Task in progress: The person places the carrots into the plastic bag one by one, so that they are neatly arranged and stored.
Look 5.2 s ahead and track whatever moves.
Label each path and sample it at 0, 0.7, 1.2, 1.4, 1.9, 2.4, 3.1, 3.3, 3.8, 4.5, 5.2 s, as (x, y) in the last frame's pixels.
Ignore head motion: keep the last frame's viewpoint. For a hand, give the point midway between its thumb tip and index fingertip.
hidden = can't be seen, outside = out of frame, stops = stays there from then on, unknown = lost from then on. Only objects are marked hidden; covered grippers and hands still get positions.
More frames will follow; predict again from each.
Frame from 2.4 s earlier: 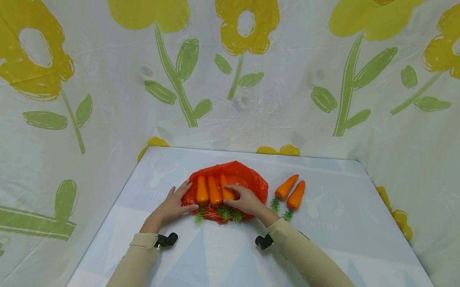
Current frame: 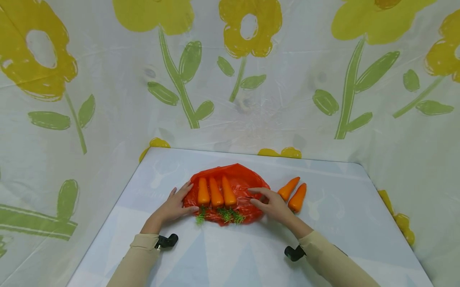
right hand: (248, 197) (261, 197) (274, 197) (279, 195) (291, 194) (293, 199) stops

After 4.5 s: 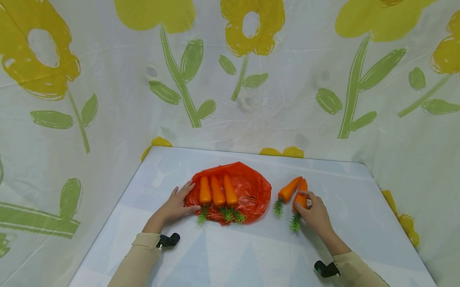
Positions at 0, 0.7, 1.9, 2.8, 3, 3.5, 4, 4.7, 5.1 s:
orange toy carrot with green leaves: (300, 197) (298, 195) (288, 192) (274, 189) (271, 188) (265, 188) (258, 188) (248, 190) (244, 191)
right hand: (297, 198) (295, 198) (284, 197) (270, 195) (268, 195) (262, 194) (254, 195) (244, 197) (239, 196)

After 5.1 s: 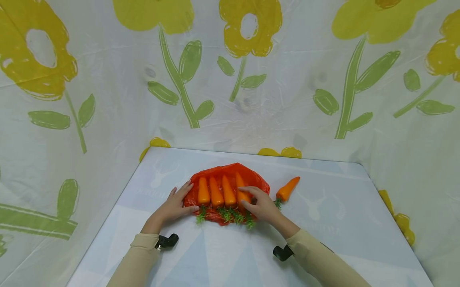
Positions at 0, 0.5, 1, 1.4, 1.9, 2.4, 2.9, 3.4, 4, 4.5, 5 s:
right hand: (237, 196) (237, 197) (236, 198) (237, 198) (241, 197) (247, 197) (254, 196) (261, 194) (274, 192) (282, 192) (279, 190)

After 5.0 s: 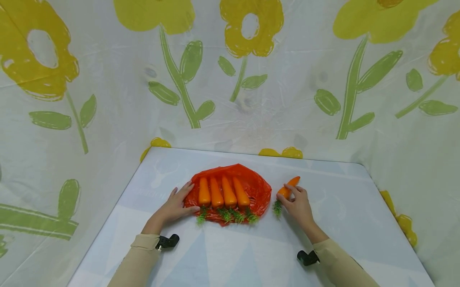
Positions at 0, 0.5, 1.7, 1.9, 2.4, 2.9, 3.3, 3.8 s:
orange toy carrot with green leaves: (287, 189) (288, 190) (297, 194) (297, 194) (294, 192) (289, 190) (283, 189) (277, 189)
right hand: (280, 191) (281, 193) (293, 199) (293, 199) (291, 198) (285, 197) (281, 198) (274, 198)

